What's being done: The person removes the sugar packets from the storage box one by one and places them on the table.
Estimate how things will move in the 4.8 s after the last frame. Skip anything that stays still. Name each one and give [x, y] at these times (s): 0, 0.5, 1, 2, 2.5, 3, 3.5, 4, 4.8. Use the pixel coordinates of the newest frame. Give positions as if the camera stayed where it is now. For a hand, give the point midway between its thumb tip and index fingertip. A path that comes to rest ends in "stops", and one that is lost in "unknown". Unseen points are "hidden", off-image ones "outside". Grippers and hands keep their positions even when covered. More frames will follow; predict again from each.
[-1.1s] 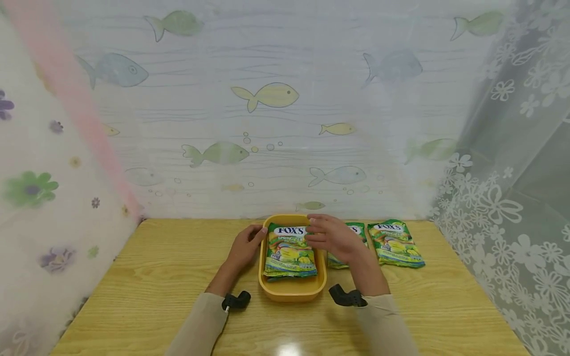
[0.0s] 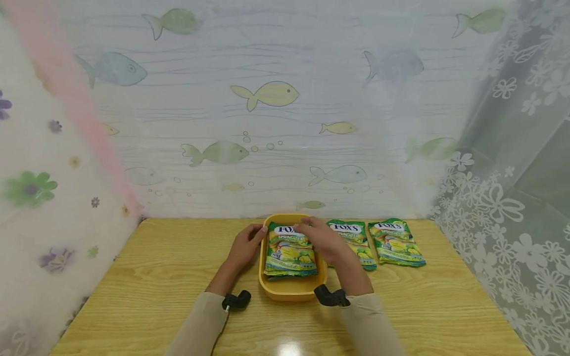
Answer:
green and yellow Fox's candy packet: [290, 248] [290, 248] [290, 248] [288, 249] [287, 248] [286, 248] [288, 247] [293, 247] [305, 249]
right hand: [296, 223] [295, 223] [303, 222] [304, 226] [300, 227] [286, 237] [293, 236] [303, 234] [317, 238]

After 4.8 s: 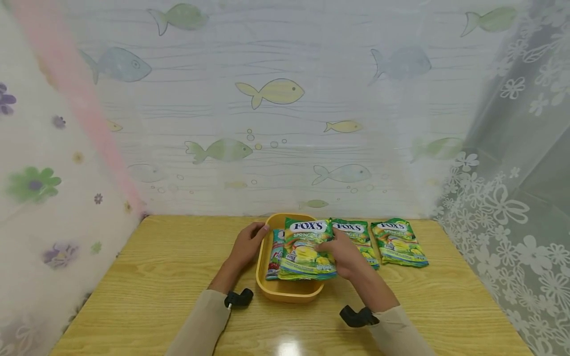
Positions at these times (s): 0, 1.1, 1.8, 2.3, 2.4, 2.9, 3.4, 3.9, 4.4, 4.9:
green and yellow Fox's candy packet: [307, 248] [324, 255] [330, 258] [333, 261] [336, 262] [345, 266] [351, 273] [352, 280] [353, 284] [354, 285]
right hand: [320, 237] [337, 243] [336, 243] [341, 245] [342, 246] [354, 250] [360, 256] [364, 264] [363, 267] [368, 264]

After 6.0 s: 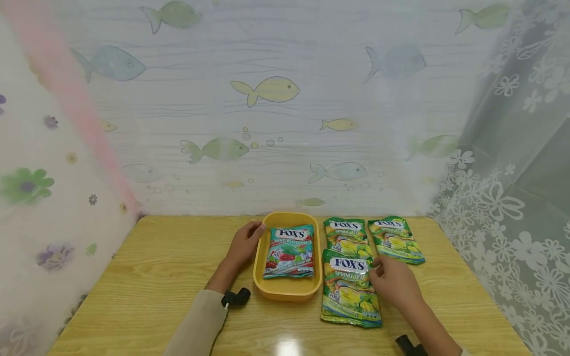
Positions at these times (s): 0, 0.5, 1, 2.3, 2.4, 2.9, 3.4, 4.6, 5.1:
right hand: [367, 268] [362, 261] [355, 261] [332, 253] [330, 252] [323, 248] [318, 245] [307, 232] [293, 232]

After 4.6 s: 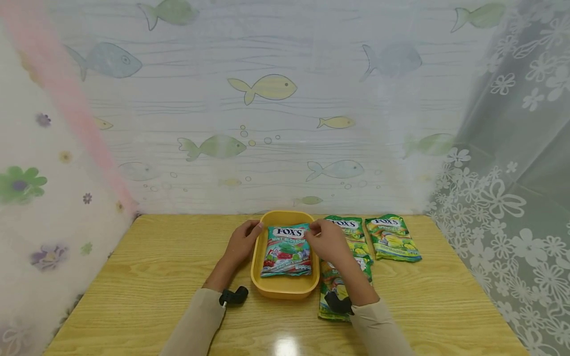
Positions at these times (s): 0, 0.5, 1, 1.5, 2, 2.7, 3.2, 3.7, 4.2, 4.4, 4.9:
right hand: [305, 231] [291, 230] [288, 231] [288, 235] [287, 232] [288, 231] [284, 230] [294, 231] [291, 234] [292, 230] [299, 224]

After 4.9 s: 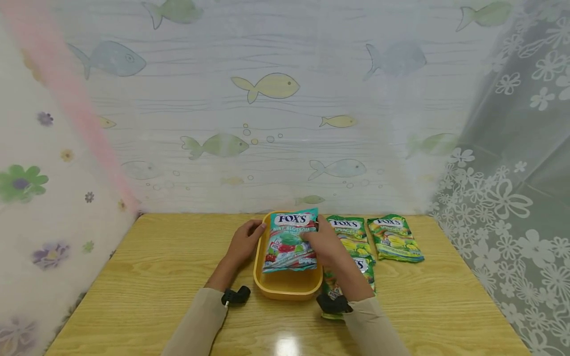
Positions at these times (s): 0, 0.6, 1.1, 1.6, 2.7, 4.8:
teal and red Fox's candy packet: [291, 240] [300, 239] [311, 241] [322, 246] [354, 265] hidden
right hand: [301, 223] [311, 223] [319, 225] [332, 230] [362, 244] unknown

